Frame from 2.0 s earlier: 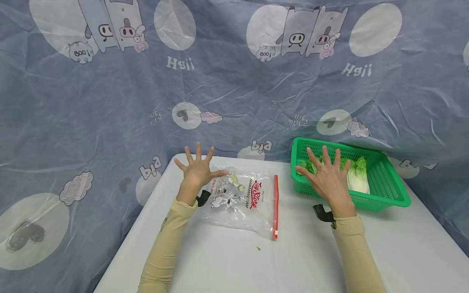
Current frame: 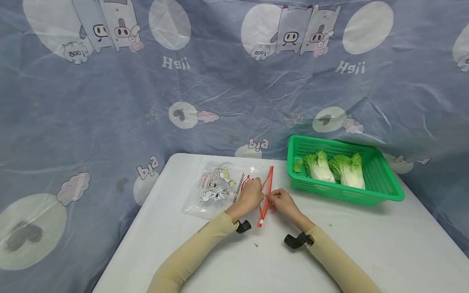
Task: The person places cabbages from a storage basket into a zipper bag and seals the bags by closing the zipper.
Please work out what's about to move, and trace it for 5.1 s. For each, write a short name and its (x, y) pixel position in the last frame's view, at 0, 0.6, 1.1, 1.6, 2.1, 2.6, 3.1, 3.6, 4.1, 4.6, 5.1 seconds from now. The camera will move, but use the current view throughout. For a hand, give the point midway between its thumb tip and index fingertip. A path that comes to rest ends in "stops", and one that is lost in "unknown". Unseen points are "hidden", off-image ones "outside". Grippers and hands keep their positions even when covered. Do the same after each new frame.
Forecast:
green and white napa cabbage: (320, 168) (320, 168) (320, 168) (320, 168) (320, 168) (315, 167) (315, 164) (321, 150) (326, 147) (324, 145) (294, 157)
left hand: (265, 192) (244, 165) (251, 173) (255, 178) stops
right hand: (275, 197) (270, 196) (271, 195) (305, 169) (325, 167) (324, 175) (325, 169) (330, 158) (336, 153) (331, 152) (301, 164)

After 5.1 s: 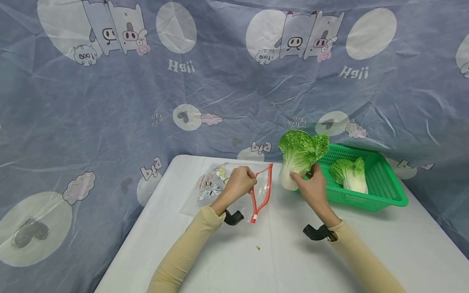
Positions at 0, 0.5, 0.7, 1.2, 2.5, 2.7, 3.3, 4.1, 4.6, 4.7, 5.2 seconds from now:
clear zipper bag with red seal: (226, 190) (227, 190) (227, 190) (229, 190) (235, 197) (235, 196) (237, 196) (248, 191) (253, 188) (253, 188) (259, 177)
green and white napa cabbage: (298, 159) (275, 174) (272, 177) (269, 188) (259, 201) (257, 200) (258, 199) (267, 188) (271, 185) (271, 185) (270, 180)
left hand: (260, 181) (258, 176) (258, 175) (258, 174) (271, 182) (270, 181) (268, 180) (275, 192) (269, 213) (267, 210) (260, 182)
right hand: (304, 167) (281, 182) (277, 184) (273, 194) (262, 200) (264, 203) (282, 185) (292, 175) (296, 173) (297, 173) (302, 170)

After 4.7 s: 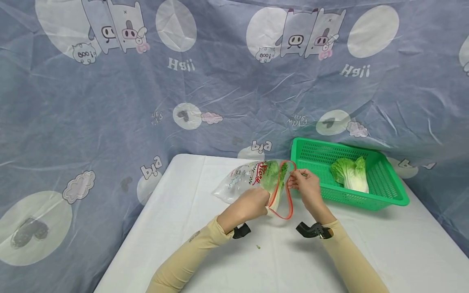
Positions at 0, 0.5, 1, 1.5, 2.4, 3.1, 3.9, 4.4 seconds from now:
clear zipper bag with red seal: (254, 187) (259, 176) (267, 169) (265, 168) (266, 174) (265, 180) (226, 167) (223, 176)
green and white napa cabbage: (271, 184) (270, 180) (272, 171) (270, 169) (273, 177) (264, 195) (228, 180) (219, 183)
left hand: (267, 209) (260, 181) (249, 156) (244, 150) (240, 148) (243, 150) (200, 142) (217, 169)
right hand: (297, 172) (303, 169) (311, 166) (305, 170) (315, 171) (308, 171) (264, 148) (259, 150)

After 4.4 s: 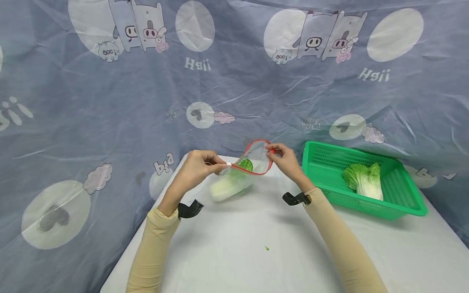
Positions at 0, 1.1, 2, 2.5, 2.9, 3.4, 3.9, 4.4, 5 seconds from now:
clear zipper bag with red seal: (236, 176) (251, 193) (250, 194) (250, 195) stops
green and white napa cabbage: (366, 181) (366, 181) (367, 180) (364, 175) (362, 170) (357, 155) (333, 160) (296, 179) (286, 194)
left hand: (231, 169) (283, 181) (289, 187) (288, 187) (287, 185) (283, 180) (281, 177) stops
right hand: (272, 151) (300, 171) (380, 182) unknown

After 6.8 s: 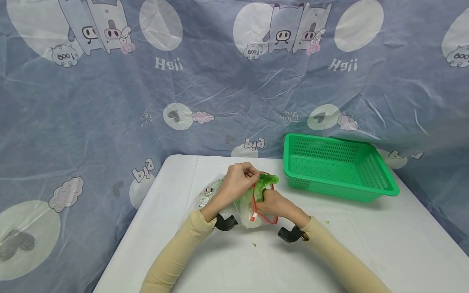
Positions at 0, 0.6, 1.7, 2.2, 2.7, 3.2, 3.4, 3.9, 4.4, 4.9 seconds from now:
clear zipper bag with red seal: (234, 199) (235, 197) (252, 187) (256, 181) (257, 179) (255, 173) (255, 172) (256, 178) (255, 181) (257, 186)
green and white napa cabbage: (216, 194) (217, 194) (239, 188) (245, 180) (247, 180) (248, 183) (251, 188) (258, 199) (259, 204) (262, 208)
green and white napa cabbage: (255, 199) (253, 197) (263, 186) (268, 180) (272, 178) (263, 170) (261, 167) (262, 166) (259, 169) (260, 178)
left hand: (263, 176) (257, 171) (251, 180) (249, 194) (251, 184) (239, 163) (236, 155) (226, 147) (228, 148) (239, 156)
right hand: (260, 204) (280, 181) (286, 162) (293, 157) (300, 158) (298, 162) (298, 160) (300, 158) (298, 160) (295, 161)

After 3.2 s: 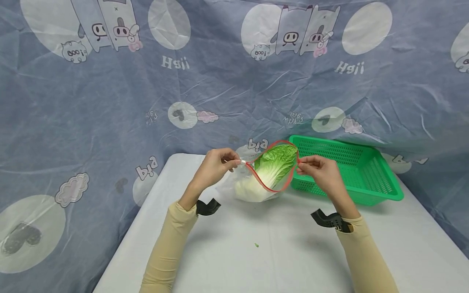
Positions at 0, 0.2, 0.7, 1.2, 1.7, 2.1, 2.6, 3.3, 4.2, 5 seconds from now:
clear zipper bag with red seal: (260, 173) (260, 173) (262, 179) (260, 182) (262, 186) (262, 186) (262, 185) (261, 187) (239, 183) (243, 186)
green and white napa cabbage: (253, 183) (256, 189) (263, 200) (264, 205) (267, 209) (269, 208) (269, 208) (265, 209) (230, 207) (238, 211)
green and white napa cabbage: (269, 171) (267, 168) (267, 167) (265, 169) (265, 179) (264, 182) (264, 182) (264, 182) (243, 180) (250, 185)
left hand: (245, 163) (241, 155) (232, 147) (234, 148) (245, 156) (249, 158) (249, 158) (250, 154) (250, 148) (248, 149)
right hand: (304, 164) (304, 162) (306, 159) (304, 162) (301, 163) (304, 163) (307, 159) (274, 154) (251, 153) (258, 160)

